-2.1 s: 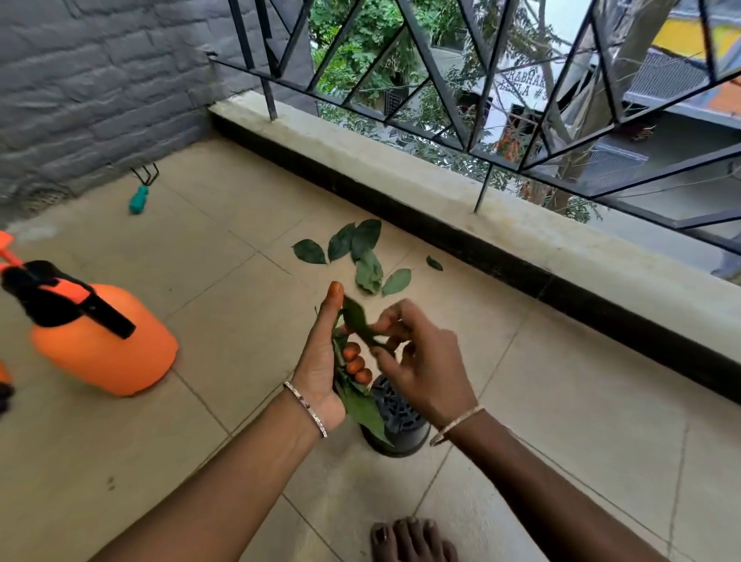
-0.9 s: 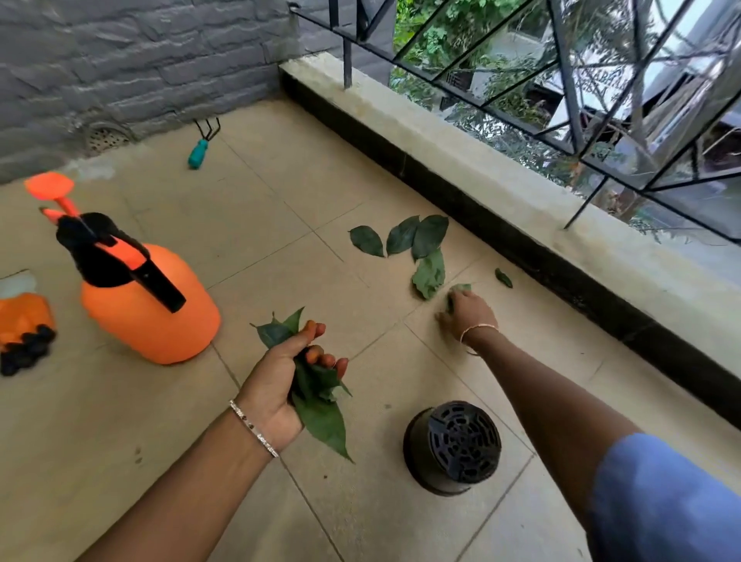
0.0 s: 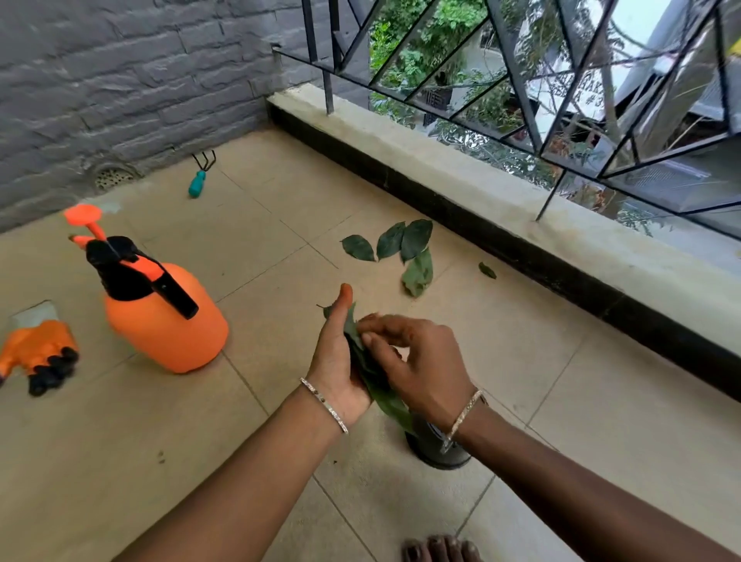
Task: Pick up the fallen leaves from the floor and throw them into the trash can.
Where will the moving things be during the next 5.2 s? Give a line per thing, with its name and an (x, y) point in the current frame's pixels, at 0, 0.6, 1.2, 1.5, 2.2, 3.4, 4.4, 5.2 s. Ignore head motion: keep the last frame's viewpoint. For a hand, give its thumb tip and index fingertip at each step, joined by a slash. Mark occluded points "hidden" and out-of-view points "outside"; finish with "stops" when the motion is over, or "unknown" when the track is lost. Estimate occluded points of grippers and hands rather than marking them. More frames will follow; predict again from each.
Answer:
bunch of green leaves: (370, 369) (315, 342) (327, 338) (340, 296) (366, 142) (373, 179) (349, 148) (338, 174)
crumpled light green leaves: (417, 273) (417, 273) (408, 261) (355, 236) (370, 139) hidden hidden hidden
dark green leaf: (358, 248) (358, 248) (358, 248) (358, 248) (358, 248) (417, 144) (313, 114) (311, 143)
broad dark green leaf: (416, 238) (416, 238) (416, 238) (416, 238) (416, 238) (416, 238) (416, 238) (400, 234)
small narrow dark leaf: (487, 270) (487, 270) (487, 270) (487, 270) (487, 270) (487, 270) (480, 268) (388, 181)
left hand: (355, 286)/(395, 320) (310, 290)/(318, 297) (327, 291)/(327, 304) (320, 228)/(347, 258) (351, 111)/(363, 118) (381, 95)/(395, 150) (343, 106)/(348, 108) (336, 132)/(335, 138)
right hand: (370, 335)/(355, 328) (432, 275)/(430, 274) (405, 259)/(408, 267) (348, 234)/(346, 231) (429, 263)/(426, 259) (414, 167)/(416, 155) (486, 276)/(481, 276) (397, 160)/(387, 152)

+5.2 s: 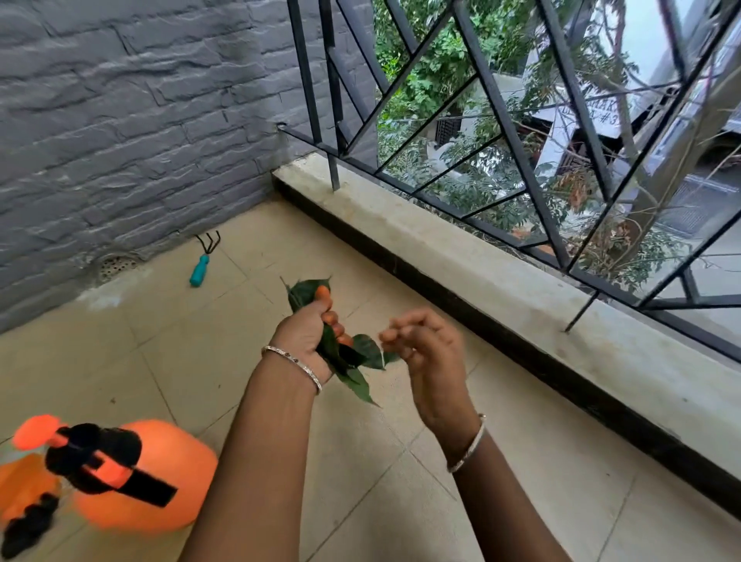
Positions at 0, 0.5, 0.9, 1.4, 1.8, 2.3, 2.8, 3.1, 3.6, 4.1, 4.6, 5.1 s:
bunch of green leaves: (333, 344) (306, 345) (307, 340) (304, 336) (315, 326) (389, 306) (382, 332) (412, 405) hidden hidden hidden hidden
dark green leaf: (306, 291) (270, 296) (264, 291) (259, 288) (268, 282) (341, 250) (351, 254) (399, 305) hidden hidden hidden hidden
dark green leaf: (367, 351) (367, 351) (367, 351) (357, 359) (382, 372) (486, 353) (670, 304) hidden hidden hidden hidden hidden
broad dark green leaf: (407, 338) (401, 333) (412, 333) (366, 377) (395, 375) (491, 351) (566, 343) (720, 431) hidden hidden hidden hidden
left hand: (331, 288)/(329, 306) (292, 290)/(292, 313) (287, 286)/(287, 308) (281, 282)/(283, 301) (288, 275)/(291, 295) (371, 238)/(375, 265) (382, 249)/(381, 273) (433, 299)/(444, 334) unknown
right hand: (402, 329)/(389, 324) (383, 361)/(391, 336) (408, 336)/(410, 339) (357, 387)/(359, 364) (391, 377)/(390, 368) (484, 326)/(491, 332) (552, 314)/(565, 316) (702, 367)/(697, 368) unknown

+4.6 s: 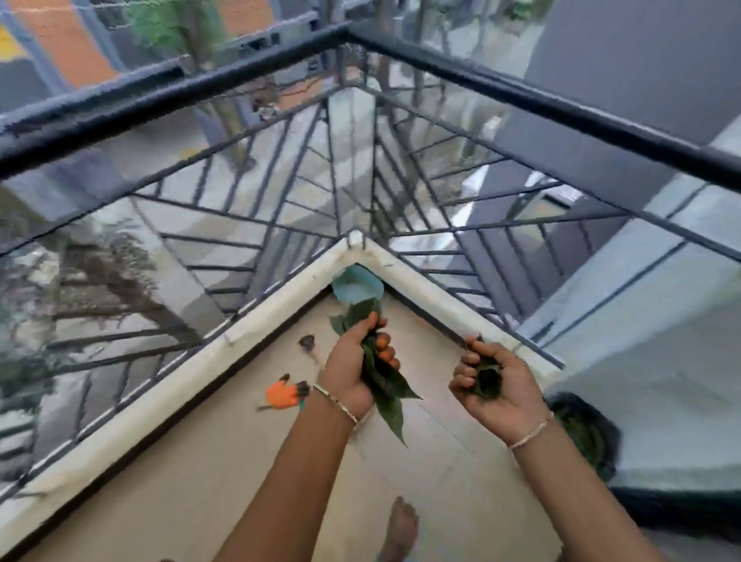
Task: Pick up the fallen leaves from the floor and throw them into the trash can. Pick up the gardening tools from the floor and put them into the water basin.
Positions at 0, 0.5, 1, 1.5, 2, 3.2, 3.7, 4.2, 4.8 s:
bunch of green leaves: (377, 369) (554, 382) (571, 408) (575, 425) (577, 438) stops
dark green leaf: (360, 312) (587, 328) (618, 374) hidden hidden hidden hidden hidden hidden
dark green leaf: (486, 378) (682, 453) (634, 454) hidden hidden hidden hidden hidden hidden
broad dark green leaf: (487, 382) (681, 454) (632, 456) hidden hidden hidden hidden hidden hidden
left hand: (379, 318)/(386, 329) (599, 340)/(606, 347) (620, 388)/(627, 392) (616, 418)/(616, 434) (580, 410)/(586, 417) (326, 378)/(332, 379) (194, 449)/(206, 441) (215, 410)/(223, 405) (264, 401)/(270, 396)
right hand: (468, 347)/(465, 342) (683, 422)/(686, 416) (639, 450)/(646, 450) (619, 468)/(604, 468) (588, 474)/(584, 470) (420, 373)/(412, 373) (302, 403)/(296, 406) (308, 397)/(304, 398) (308, 370)/(311, 375)

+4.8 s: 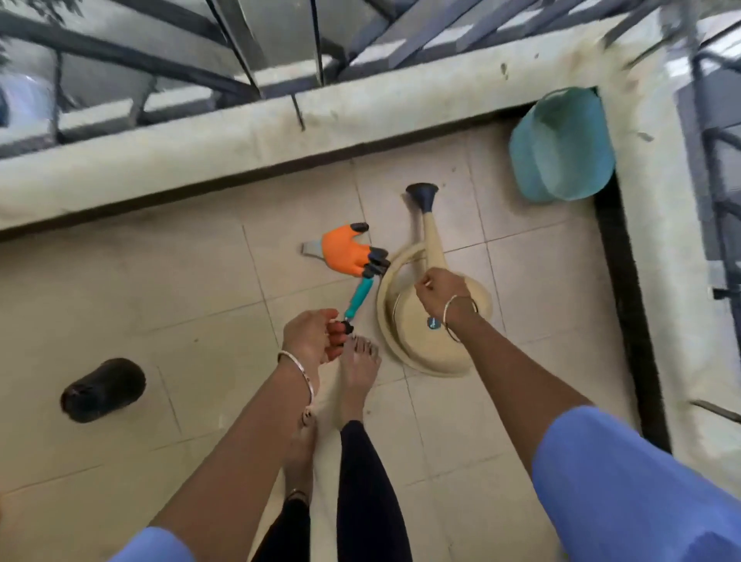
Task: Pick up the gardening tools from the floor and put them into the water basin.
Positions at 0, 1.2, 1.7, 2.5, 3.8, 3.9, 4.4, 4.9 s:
beige watering can: (438, 322) (453, 351) (513, 328) (611, 254) (608, 253) (603, 243) stops
left hand: (326, 319)/(338, 312) (338, 341)/(347, 340) (381, 358)/(380, 345) (520, 261)/(527, 250) (603, 265)/(621, 255) (625, 284)/(647, 270) unknown
right hand: (419, 283)/(418, 290) (449, 330)/(463, 324) (557, 373)/(560, 392) (671, 286)/(670, 292) (705, 303)/(698, 296) (732, 316)/(718, 308) outside unknown

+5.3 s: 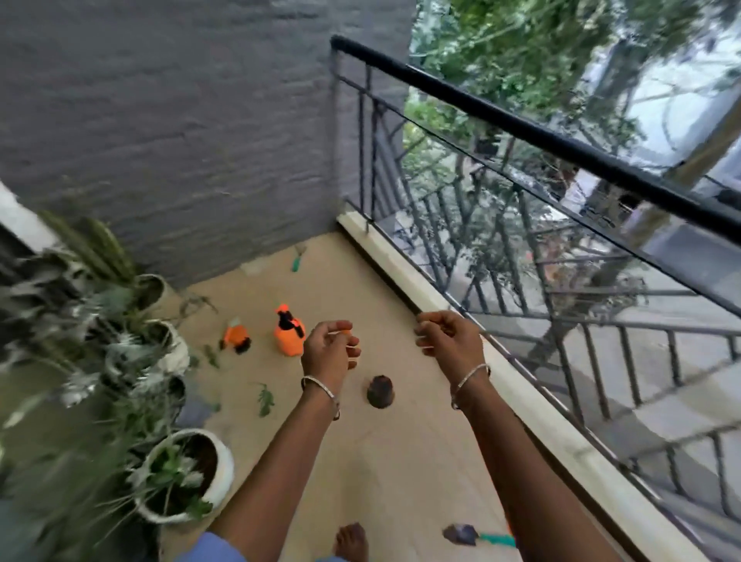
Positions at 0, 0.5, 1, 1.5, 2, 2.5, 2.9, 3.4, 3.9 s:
orange pump sprayer: (289, 333) (289, 333) (289, 333) (289, 333) (292, 335) (304, 291) (316, 238) (383, 212) (489, 327)
left hand: (343, 337)/(350, 328) (244, 305)/(249, 295) (222, 269)/(225, 261) (242, 281)/(244, 285) (255, 297)/(257, 303) (249, 262)/(250, 260) (273, 207)/(275, 207) (373, 165)/(372, 168) (508, 255)/(503, 259)
right hand: (427, 330)/(418, 325) (319, 276)/(308, 275) (289, 257)/(279, 257) (280, 289)/(282, 288) (281, 310)/(284, 307) (295, 268)/(296, 262) (306, 196)/(314, 192) (380, 157)/(396, 150) (517, 274)/(533, 263)

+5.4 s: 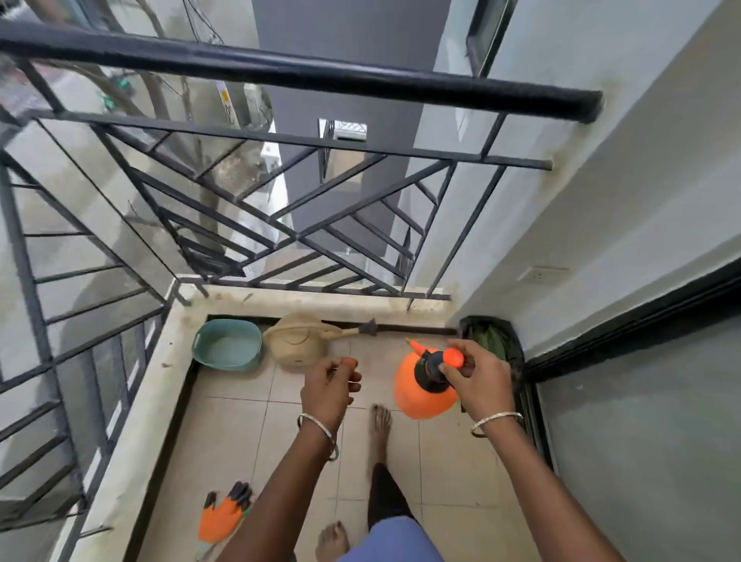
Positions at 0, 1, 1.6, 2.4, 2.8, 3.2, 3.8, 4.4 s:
orange pump sprayer: (426, 382) (397, 340) (400, 339) (404, 334) (404, 334) (404, 334) hidden hidden
teal-handled trowel: (266, 538) (266, 538) (266, 538) (266, 538) (266, 538) (266, 538) (272, 533) outside
left hand: (350, 364)/(357, 368) (358, 335)/(360, 332) (347, 357)/(349, 356) (304, 542)/(303, 531) outside outside outside outside
right hand: (445, 371)/(446, 345) (408, 325)/(402, 318) (409, 325)/(407, 314) (347, 456)/(341, 458) (301, 526)/(301, 528) (274, 539)/(261, 539) (263, 520)/(256, 526) outside

